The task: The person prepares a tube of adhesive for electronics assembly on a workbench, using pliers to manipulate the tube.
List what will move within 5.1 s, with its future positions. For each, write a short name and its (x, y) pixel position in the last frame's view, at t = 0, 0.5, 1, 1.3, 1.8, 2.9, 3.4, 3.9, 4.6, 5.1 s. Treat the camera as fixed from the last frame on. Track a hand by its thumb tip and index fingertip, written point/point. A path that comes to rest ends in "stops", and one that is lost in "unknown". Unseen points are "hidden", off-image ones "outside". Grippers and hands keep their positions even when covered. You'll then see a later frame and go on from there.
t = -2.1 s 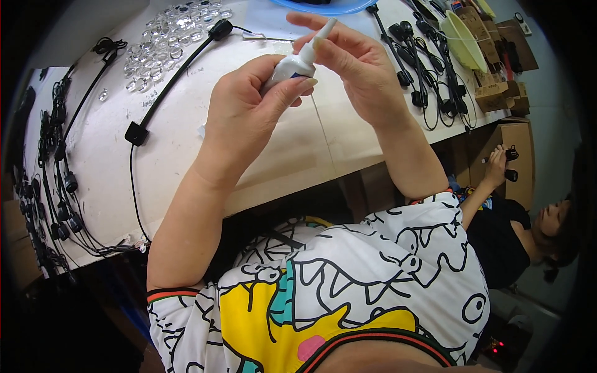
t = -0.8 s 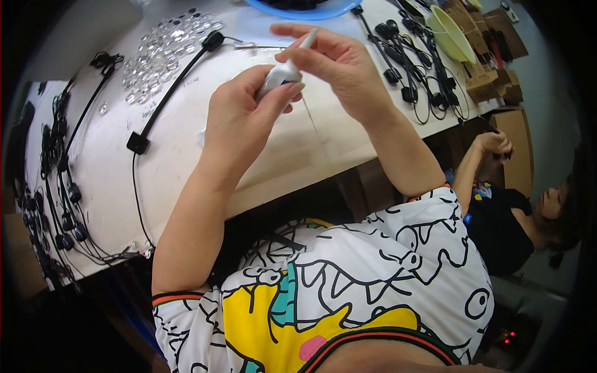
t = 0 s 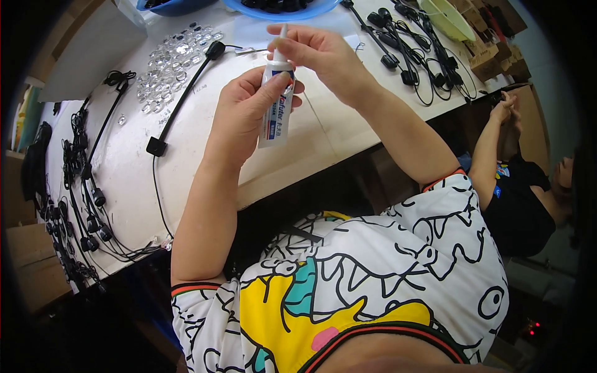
white adhesive tube with red and blue label: (277, 98) (275, 85) (268, 66) (347, 31) (342, 49) stops
white adhesive tube with red and blue label: hidden hidden hidden (254, 101) (246, 116) (259, 172) (260, 183) (216, 178) (233, 190) (256, 201)
left hand: (280, 66)/(295, 76) (285, 74)/(289, 69) (256, 63)/(259, 40) (255, 64)/(247, 52) (234, 93)/(239, 85) (263, 209)/(260, 190) (254, 201)/(253, 182) (250, 194)/(230, 180) (235, 182)/(223, 175) (248, 182)/(251, 177)
right hand: (279, 46)/(269, 52) (286, 50)/(274, 53) (279, 97)/(273, 103) (348, 32)/(345, 46) (291, 122)/(286, 111) (264, 138)/(252, 142) (261, 174)/(257, 175) (258, 202)/(263, 209) (263, 206)/(269, 217) (286, 194)/(286, 185)

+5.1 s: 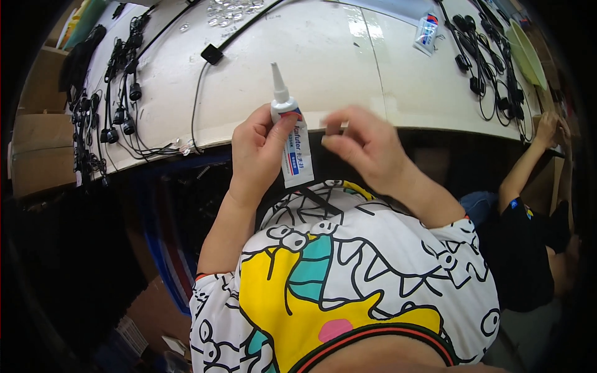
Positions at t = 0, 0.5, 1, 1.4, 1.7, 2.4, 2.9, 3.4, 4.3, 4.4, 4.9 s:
white adhesive tube with red and blue label: (293, 142) (322, 152) (329, 157) (331, 158) (332, 160) (331, 159) (322, 165) (326, 166) (374, 159) (374, 159) (367, 169)
left hand: (293, 118)/(298, 116) (320, 134)/(320, 124) (329, 146)/(327, 134) (331, 149)/(330, 142) (329, 150)/(330, 144) (328, 144)/(327, 126) (316, 158)/(321, 152) (322, 158)/(325, 154) (361, 186)/(358, 188) (360, 186)/(356, 187) (356, 199)/(351, 197)
right hand: (326, 142)/(330, 136) (320, 130)/(329, 122) (326, 142)/(346, 136) (330, 148)/(350, 142) (331, 151)/(352, 145) (333, 144)/(342, 138) (326, 167)/(340, 160) (330, 165)/(343, 161) (363, 180)/(357, 169) (363, 178)/(359, 174) (372, 171)/(365, 162)

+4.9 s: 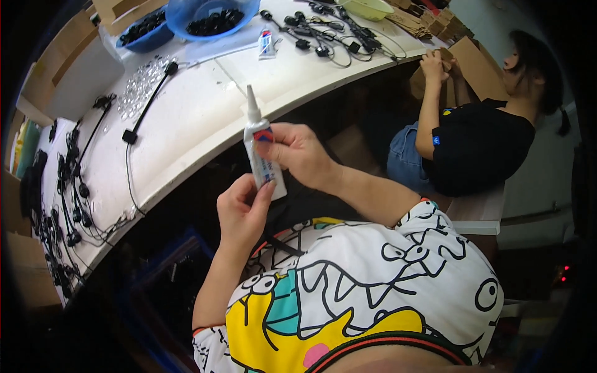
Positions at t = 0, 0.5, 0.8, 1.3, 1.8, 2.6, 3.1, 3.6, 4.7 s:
white adhesive tube with red and blue label: (264, 157) (208, 180) (214, 145) (235, 138) (234, 136) (241, 141) (242, 122) (244, 106) (218, 107)
left hand: (270, 185)/(267, 188) (191, 165)/(185, 149) (201, 132)/(204, 125) (226, 135)/(225, 125) (226, 135)/(223, 123) (232, 129)/(231, 124) (237, 120)/(234, 114) (249, 127)/(240, 108) (218, 92)/(221, 99)
right hand: (259, 148)/(253, 148) (204, 167)/(207, 169) (207, 132)/(216, 130) (230, 130)/(242, 126) (233, 135)/(240, 124) (232, 124)/(249, 127) (237, 95)/(242, 114) (246, 83)/(242, 99) (377, 20)/(374, 24)

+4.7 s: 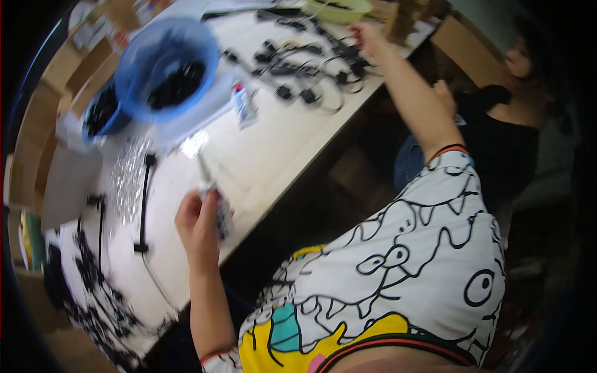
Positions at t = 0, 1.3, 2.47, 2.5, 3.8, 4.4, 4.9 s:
white adhesive tube with red and blue label: (215, 207) (213, 207) (215, 188) (218, 185) (252, 211) stops
left hand: (210, 192)/(215, 196) (202, 193)/(205, 185) (215, 175)/(204, 167) (219, 172)/(207, 164) (239, 202)/(238, 192) (238, 208)/(235, 199) (241, 208)/(237, 204)
right hand: (350, 22)/(348, 28) (207, 175)/(211, 174) (246, 202)/(260, 206) (249, 200)/(263, 204) (244, 197)/(256, 187) (243, 203)/(255, 193) (245, 205)/(255, 194)

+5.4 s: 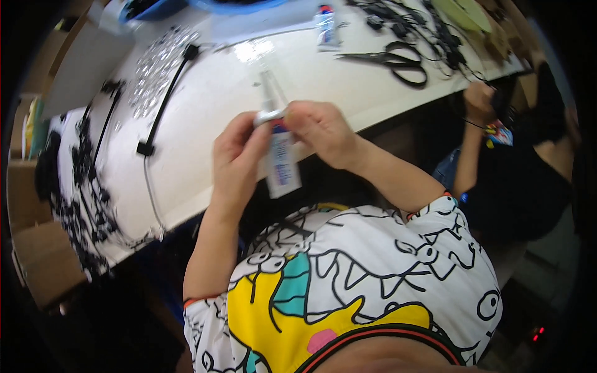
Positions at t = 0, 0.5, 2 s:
white adhesive tube with red and blue label: (278, 152) (256, 132) (270, 115)
left hand: (268, 126)/(273, 122) (258, 112)/(263, 106) (260, 113)/(261, 107)
right hand: (288, 118)/(284, 133) (278, 106)/(276, 97) (284, 118)/(301, 112)

